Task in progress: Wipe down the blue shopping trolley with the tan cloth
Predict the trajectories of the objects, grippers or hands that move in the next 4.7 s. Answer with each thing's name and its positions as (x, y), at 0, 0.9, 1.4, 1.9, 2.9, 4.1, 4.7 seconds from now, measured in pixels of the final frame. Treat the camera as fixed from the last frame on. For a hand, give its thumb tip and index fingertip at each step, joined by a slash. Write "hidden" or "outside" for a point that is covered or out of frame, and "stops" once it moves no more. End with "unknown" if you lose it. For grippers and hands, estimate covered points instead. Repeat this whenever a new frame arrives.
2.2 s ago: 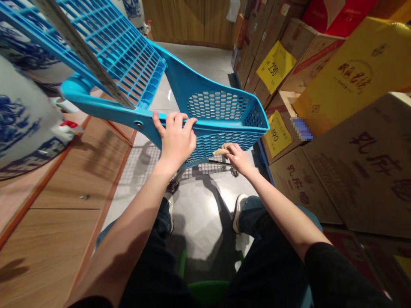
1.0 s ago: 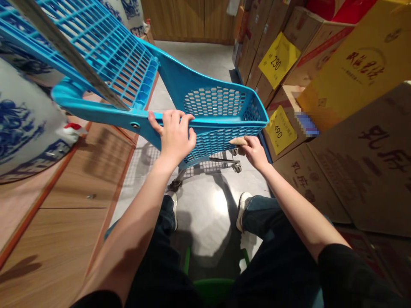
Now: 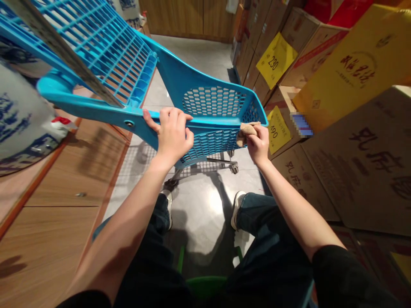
blue shopping trolley: (185, 103) (193, 105) (192, 102) (175, 101) (174, 101) (190, 101) (194, 106)
tan cloth: (247, 132) (212, 139) (208, 113) (188, 108) (193, 99) (246, 118) (254, 64)
left hand: (189, 135)/(189, 121) (197, 137)/(208, 121) (197, 138)/(210, 125) (106, 108)/(114, 95) (157, 123)/(159, 105) (179, 110)/(171, 86) (200, 124)/(207, 108)
right hand: (245, 136)/(242, 139) (217, 141)/(212, 140) (210, 129)/(205, 119) (186, 130)/(184, 116) (193, 125)/(182, 108) (239, 126)/(229, 120) (254, 93)/(241, 79)

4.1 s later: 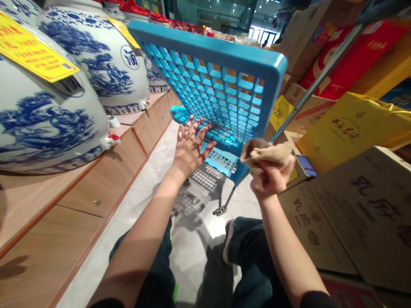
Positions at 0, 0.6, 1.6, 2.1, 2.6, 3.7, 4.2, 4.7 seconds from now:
blue shopping trolley: (222, 137) (225, 141) (218, 145) stops
tan cloth: (266, 156) (270, 120) (253, 126) (262, 129) (281, 136) (272, 136) (262, 132) (251, 129)
left hand: (213, 142)/(210, 126) (230, 155)/(236, 144) (228, 160)/(204, 153) (230, 160)/(206, 154) (229, 160)/(203, 153) (230, 159)/(205, 152) (230, 159)/(205, 153) (226, 158)/(203, 151)
right hand: (260, 160)/(254, 155) (269, 138)/(260, 128) (252, 145)/(242, 135) (264, 146)/(252, 144) (277, 152)/(267, 147) (270, 153)/(262, 147) (266, 147)/(257, 144) (257, 149)/(248, 141)

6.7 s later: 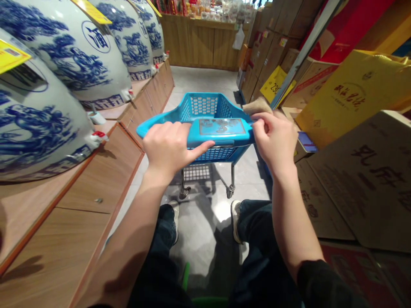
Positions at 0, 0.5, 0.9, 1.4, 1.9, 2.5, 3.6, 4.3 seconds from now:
tan cloth: (258, 108) (248, 106) (218, 121) (213, 120) (223, 111) (240, 99) (239, 90) (206, 97)
left hand: (212, 143)/(188, 135) (214, 143)/(190, 136) (212, 141)/(191, 137) (208, 138)/(193, 138) (211, 140)/(193, 136) (220, 137)/(199, 133) (216, 119)/(200, 115) (211, 118)/(202, 108)
right hand: (254, 123)/(245, 121) (243, 120)/(236, 129) (218, 133)/(215, 139) (214, 131)/(213, 142) (225, 122)/(220, 134) (237, 111)/(232, 122) (234, 95)/(230, 110) (206, 107)/(210, 117)

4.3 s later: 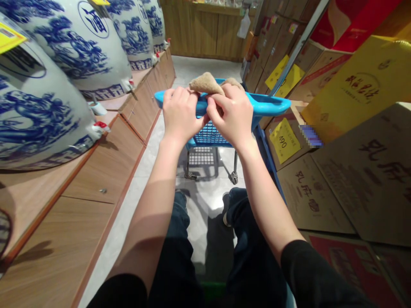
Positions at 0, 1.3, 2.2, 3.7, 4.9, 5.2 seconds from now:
tan cloth: (211, 85) (250, 79) (224, 80) (209, 77) (233, 107) (220, 102)
left hand: (215, 107)/(206, 97) (221, 104)/(207, 93) (218, 104)/(205, 92) (211, 108)/(205, 94) (218, 109)/(205, 94) (204, 99)/(206, 91)
right hand: (211, 96)/(214, 107) (250, 85)/(248, 100) (228, 91)/(227, 103) (214, 104)/(201, 82) (238, 91)/(235, 91) (209, 109)/(206, 98)

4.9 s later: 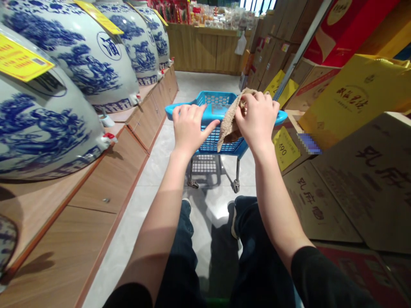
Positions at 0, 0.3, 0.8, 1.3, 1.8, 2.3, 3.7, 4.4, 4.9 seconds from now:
tan cloth: (234, 118) (222, 114) (218, 119) (214, 123) (200, 122) (196, 124) (191, 120) (208, 111) (208, 112)
left hand: (220, 121)/(208, 108) (208, 113)/(209, 105) (196, 112)/(202, 113) (204, 115)/(211, 111) (216, 110)/(215, 103) (198, 109)/(198, 107) (191, 115)/(179, 102) (228, 116)/(233, 102) (226, 111)/(228, 102)
right hand: (238, 105)/(236, 104) (212, 121)/(209, 111) (238, 107)/(235, 106) (225, 112)/(221, 113) (249, 106)/(247, 117) (247, 106)/(245, 117) (249, 105)/(246, 117) (243, 110)/(242, 120) (242, 108)/(241, 120)

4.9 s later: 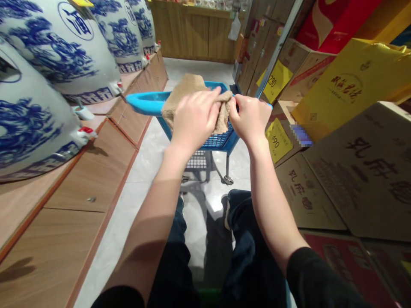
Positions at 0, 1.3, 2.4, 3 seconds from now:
tan cloth: (193, 103) (170, 112) (202, 108) (221, 115)
left hand: (212, 101)/(215, 92) (207, 110)/(212, 98) (184, 110)/(188, 91) (182, 109)/(191, 96)
right hand: (231, 98)/(231, 112) (231, 96)/(230, 113) (195, 99)/(198, 94) (226, 96)/(227, 106)

